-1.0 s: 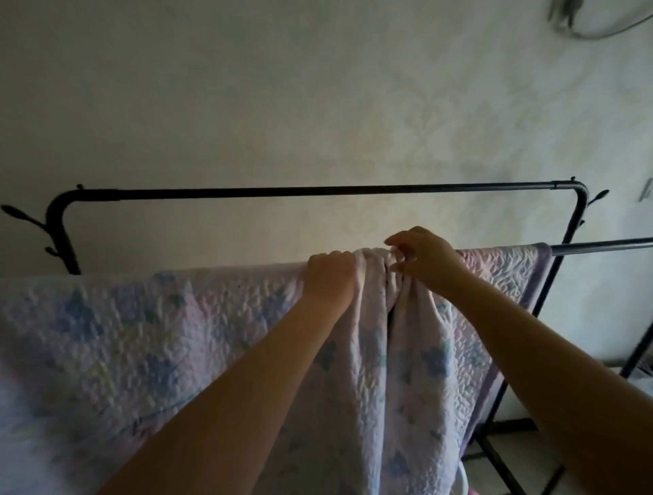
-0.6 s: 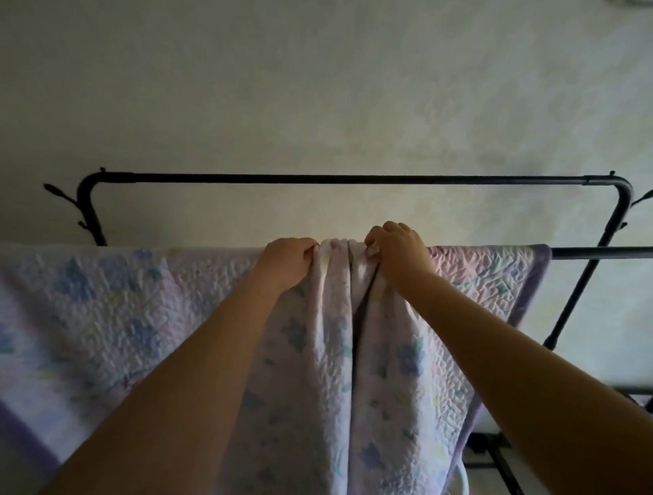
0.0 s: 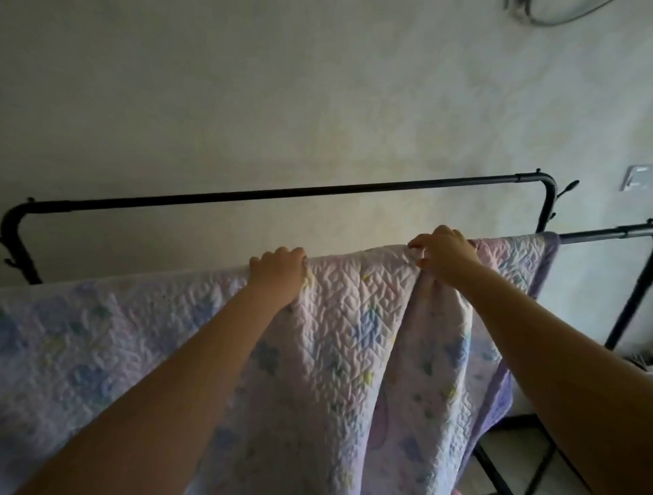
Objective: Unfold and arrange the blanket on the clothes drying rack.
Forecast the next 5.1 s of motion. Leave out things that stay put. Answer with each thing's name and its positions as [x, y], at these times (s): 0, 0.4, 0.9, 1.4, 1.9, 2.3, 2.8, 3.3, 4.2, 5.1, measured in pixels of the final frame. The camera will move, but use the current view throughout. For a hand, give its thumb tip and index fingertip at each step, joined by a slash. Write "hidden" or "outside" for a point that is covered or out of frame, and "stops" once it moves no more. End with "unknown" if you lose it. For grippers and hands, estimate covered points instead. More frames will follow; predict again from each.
pastel floral quilted blanket with purple trim: [260, 398] [233, 359] [264, 379] [281, 348] [333, 337] [396, 346] [448, 343] [429, 332] [540, 335] [530, 352]
left hand: [297, 263]/[298, 256] [393, 262]/[394, 257] [396, 248]/[391, 256] [392, 245]/[395, 242] [504, 242]/[503, 245] [497, 229]/[488, 235] [562, 239]/[547, 240] [558, 248]/[561, 242] [618, 214]/[602, 220] [616, 213]/[616, 220]
right hand: [413, 254]/[410, 244] [457, 265]/[453, 243] [501, 222]/[507, 220] [518, 233]/[504, 240] [556, 248]/[560, 233] [589, 205]/[588, 204] [622, 244]/[626, 240] [638, 243]/[633, 250] outside outside/[649, 208]

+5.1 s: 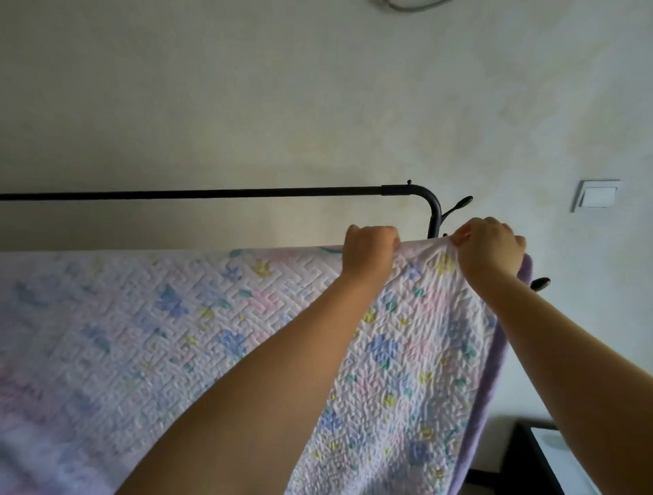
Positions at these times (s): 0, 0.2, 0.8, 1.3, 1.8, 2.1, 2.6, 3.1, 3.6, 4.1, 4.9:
pastel floral quilted blanket with purple trim: [153, 378] [155, 380] [266, 384] [266, 384] [266, 384] outside outside outside outside outside outside
left hand: [381, 239]/[388, 248] [358, 247]/[356, 260] [137, 301]/[146, 277] outside outside outside outside outside outside outside outside
right hand: [465, 234]/[462, 237] [435, 234]/[422, 234] [185, 267]/[182, 260] outside outside outside outside outside outside outside outside

